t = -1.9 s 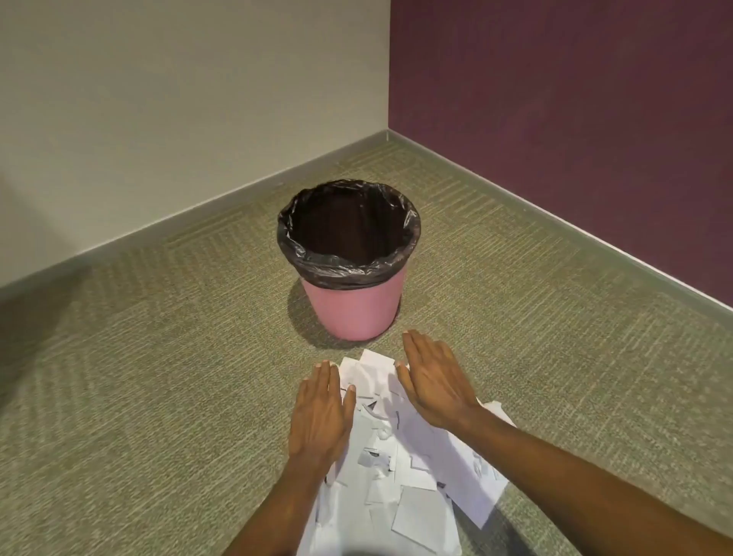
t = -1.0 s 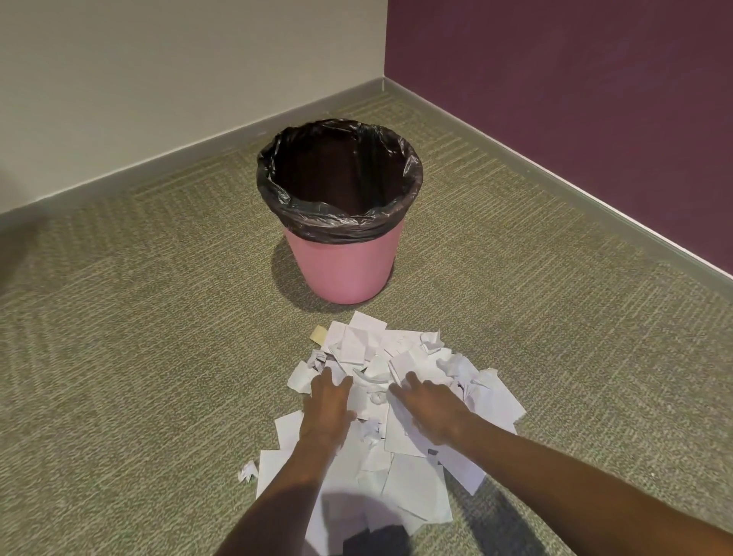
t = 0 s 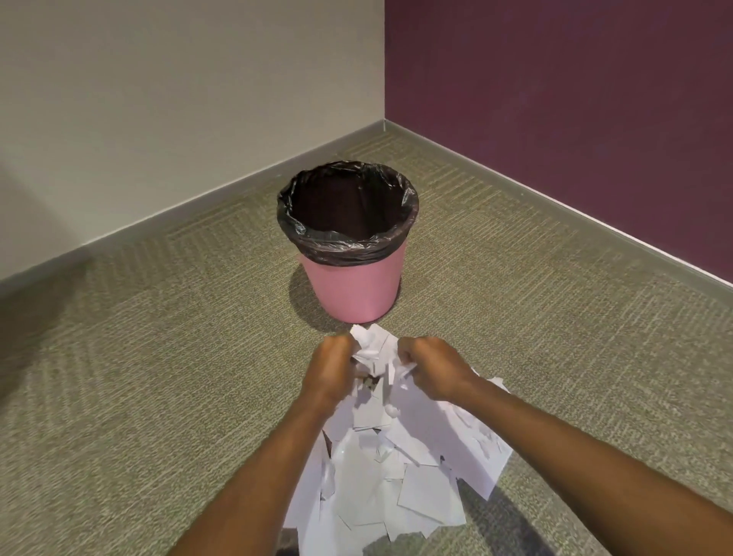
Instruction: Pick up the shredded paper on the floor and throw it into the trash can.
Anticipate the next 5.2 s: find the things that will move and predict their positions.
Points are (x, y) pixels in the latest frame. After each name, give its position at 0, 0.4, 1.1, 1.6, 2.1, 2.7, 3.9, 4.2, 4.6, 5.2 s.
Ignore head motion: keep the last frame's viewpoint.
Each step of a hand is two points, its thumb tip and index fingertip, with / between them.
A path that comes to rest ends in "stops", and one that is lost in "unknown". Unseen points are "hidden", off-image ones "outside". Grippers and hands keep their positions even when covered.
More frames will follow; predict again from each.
handful of white paper scraps: (360, 353) (329, 204) hidden hidden hidden hidden hidden hidden hidden hidden
handful of white paper scraps: (395, 365) (377, 233) hidden hidden hidden hidden hidden hidden hidden hidden
handful of white paper scraps: hidden hidden hidden hidden (367, 434) (376, 438) (325, 210) hidden hidden hidden
handful of white paper scraps: hidden hidden hidden (407, 399) (398, 423) (414, 422) (369, 179) hidden hidden hidden
left hand: (338, 356)/(354, 359) (325, 209)/(331, 203) (308, 218)/(313, 237) (385, 447)/(365, 390) (371, 483)/(367, 419) (372, 452)/(369, 445) (314, 169)/(307, 172) (302, 181)/(311, 195) (347, 357)/(345, 371) (413, 509)/(396, 440)
right hand: (424, 367)/(411, 363) (395, 231)/(389, 224) (403, 253)/(397, 257) (424, 431)/(420, 378) (416, 442)/(396, 408) (420, 408)/(407, 393) (353, 179)/(371, 184) (382, 173)/(378, 182) (420, 354)/(424, 350) (446, 470)/(409, 412)

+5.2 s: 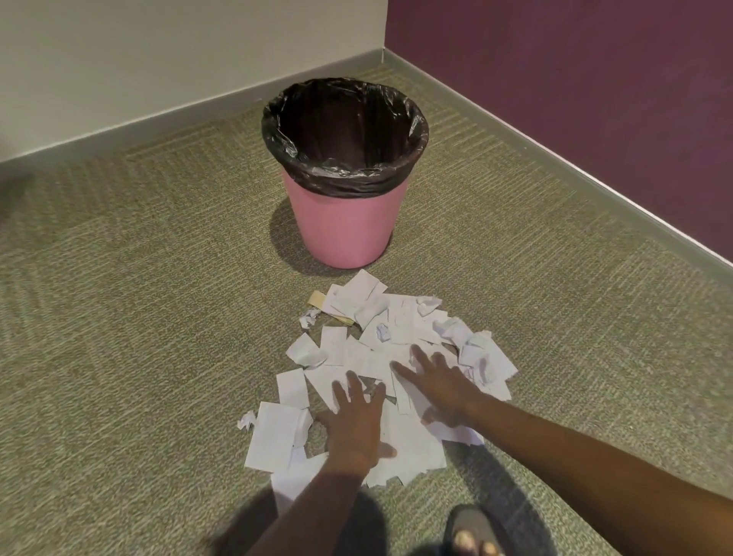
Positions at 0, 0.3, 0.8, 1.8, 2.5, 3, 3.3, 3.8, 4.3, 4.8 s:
handful of white paper scraps: (369, 407) (378, 406) (385, 410) (302, 100) hidden hidden hidden hidden hidden hidden
handful of white paper scraps: (412, 387) (402, 392) (402, 390) (390, 123) hidden hidden hidden hidden hidden hidden
handful of white paper scraps: hidden hidden hidden (324, 348) (324, 348) (324, 348) (324, 348) (333, 342) (345, 360) (323, 256)
handful of white paper scraps: hidden hidden hidden hidden hidden (365, 312) (365, 312) (354, 326) (373, 334) (394, 288)
left hand: (395, 453)/(380, 387) (390, 442)/(393, 398) (379, 420)/(390, 413) (315, 100)/(303, 85) (278, 182)/(280, 191) (326, 357)/(315, 305) (347, 380)/(330, 311) (349, 383)/(337, 342) (345, 372)/(334, 363) (315, 280)/(295, 265)
right hand: (430, 418)/(397, 360) (419, 410)/(391, 379) (410, 384)/(399, 375) (389, 97)/(393, 87) (388, 136)/(370, 134) (381, 328)/(374, 284) (363, 349)/(342, 289) (368, 351)/(359, 332) (391, 342)/(384, 345) (391, 248)/(392, 248)

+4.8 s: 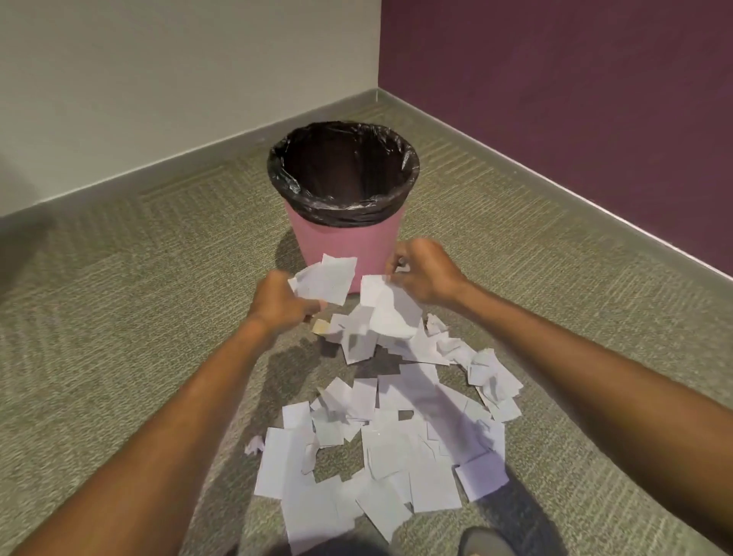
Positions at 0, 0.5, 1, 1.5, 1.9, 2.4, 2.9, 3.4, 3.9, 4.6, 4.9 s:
handful of white paper scraps: (325, 281) (312, 144) hidden hidden hidden hidden hidden hidden hidden hidden hidden
handful of white paper scraps: (389, 307) (355, 164) hidden hidden hidden hidden hidden hidden hidden hidden hidden
handful of white paper scraps: (346, 407) (346, 407) (346, 407) (346, 407) (378, 428) (392, 430) (355, 347) (311, 182) (329, 108) hidden hidden
handful of white paper scraps: hidden (436, 426) (436, 426) (436, 426) (426, 435) (427, 426) (417, 354) (397, 207) (375, 147) hidden hidden
left hand: (319, 304)/(300, 290) (329, 170)/(302, 148) (317, 274)/(315, 273) (413, 484)/(385, 396) (392, 460)/(402, 418) (382, 427)/(379, 424) (358, 348)/(348, 353) (309, 202)/(297, 186) (341, 116)/(317, 100) (348, 155)/(332, 133) (367, 275)/(356, 291)
right hand: (388, 272)/(389, 272) (366, 139)/(369, 134) (394, 234)/(392, 238) (430, 457)/(427, 382) (432, 457)/(421, 409) (421, 412)/(424, 400) (410, 334)/(423, 333) (400, 177)/(409, 175) (383, 122)/(393, 124) (393, 105)/(381, 141) (429, 238)/(427, 240)

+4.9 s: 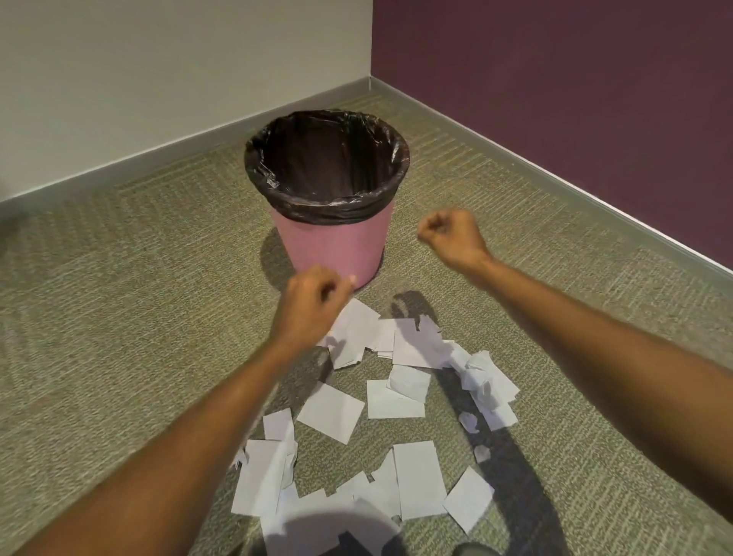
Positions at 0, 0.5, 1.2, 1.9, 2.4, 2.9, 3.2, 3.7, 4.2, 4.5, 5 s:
handful of white paper scraps: (350, 331) (350, 331) (364, 319) (340, 317) (302, 76) (322, 178) hidden hidden hidden hidden hidden
handful of white paper scraps: (410, 342) (410, 342) (389, 346) (385, 312) (371, 142) (355, 145) hidden hidden hidden hidden hidden
handful of white paper scraps: hidden hidden hidden (398, 355) (398, 355) (398, 355) (398, 355) (398, 355) (404, 357) (414, 392) (412, 408)
left hand: (351, 278)/(341, 295) (365, 358)/(351, 308) (339, 342)/(347, 334) (304, 336)/(320, 307) (258, 134)/(272, 119) (295, 167)/(303, 118) (263, 182)/(258, 170) (398, 409)/(391, 354) (405, 416)/(424, 350) (401, 415)/(419, 380) (395, 412)/(405, 392)
right hand: (420, 236)/(419, 238) (412, 369)/(404, 313) (411, 360)/(393, 342) (391, 321)/(388, 308) (406, 158)/(406, 166) (357, 160)/(339, 128) (380, 153)/(374, 148) (473, 397)/(473, 335) (484, 414)/(452, 346) (492, 416)/(469, 380) (480, 405)/(476, 397)

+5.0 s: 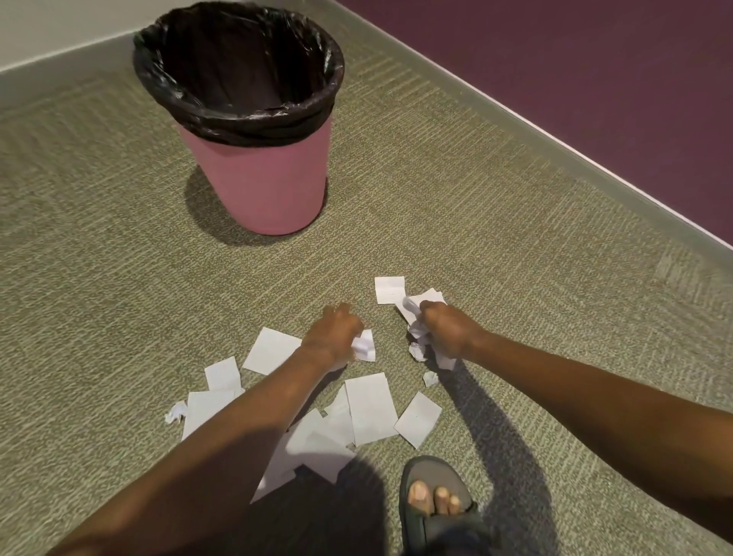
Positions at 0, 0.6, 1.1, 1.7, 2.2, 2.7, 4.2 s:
handful of white paper scraps: (361, 343) (320, 325) (212, 43) hidden hidden hidden hidden
handful of white paper scraps: (420, 314) (376, 234) (260, 6) hidden hidden hidden hidden
handful of white paper scraps: hidden (250, 482) (250, 482) (250, 482) (250, 482) (273, 487) (266, 439)
handful of white paper scraps: (371, 408) (371, 408) (371, 408) (371, 408) (371, 408) (346, 427) (330, 391)
left hand: (346, 349)/(355, 330) (312, 333)/(311, 329) (224, 69)/(203, 53) (240, 295)/(223, 309) (297, 500)/(269, 413) (282, 480)/(280, 423) (283, 417)/(285, 407)
right hand: (428, 335)/(424, 328) (389, 254)/(390, 246) (275, 72)/(290, 54) (316, 246)/(310, 242) (343, 458)/(335, 387) (341, 441)/(333, 403) (334, 391)/(328, 389)

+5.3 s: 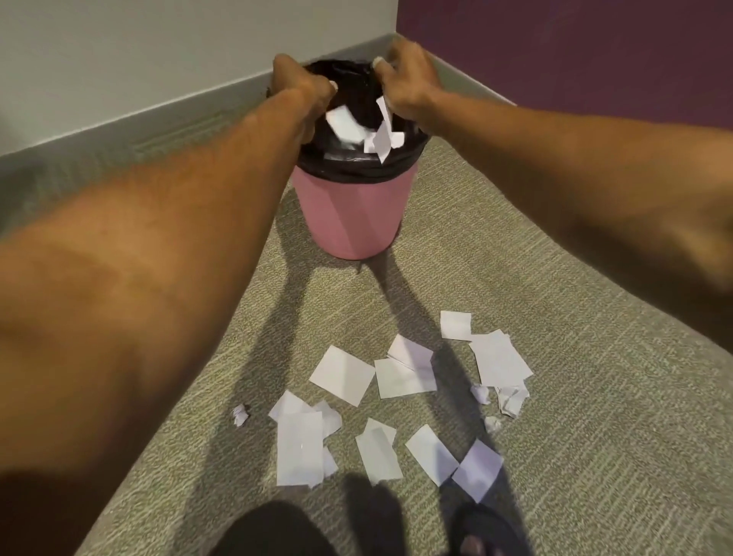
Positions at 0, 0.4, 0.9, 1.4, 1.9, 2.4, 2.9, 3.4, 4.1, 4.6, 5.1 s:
handful of white paper scraps: (405, 369) (405, 369) (405, 369) (417, 367) (414, 370) (407, 362) (419, 357) (423, 366) (397, 358) (321, 97) hidden
handful of white paper scraps: (499, 359) (499, 359) (499, 359) (478, 357) (479, 355) (487, 358) (498, 379) (486, 402) (448, 382) (447, 109) (390, 140)
left hand: (333, 82)/(306, 78) (281, 137)/(285, 127) (411, 401)/(393, 338) (410, 381)/(409, 355) (393, 365)/(399, 361) (378, 356)/(387, 344) (427, 360)/(403, 318) (412, 372)/(419, 351) (399, 359)/(392, 346) (331, 101)/(311, 81) (317, 90)/(307, 79)
right hand: (385, 58)/(385, 62) (426, 83)/(418, 92) (480, 373)/(508, 331) (470, 384)/(492, 356) (497, 372)/(494, 362) (502, 370)/(501, 337) (519, 407)/(524, 401) (510, 422)/(512, 410) (473, 403)/(479, 391) (463, 145)/(471, 124) (419, 99)/(419, 98)

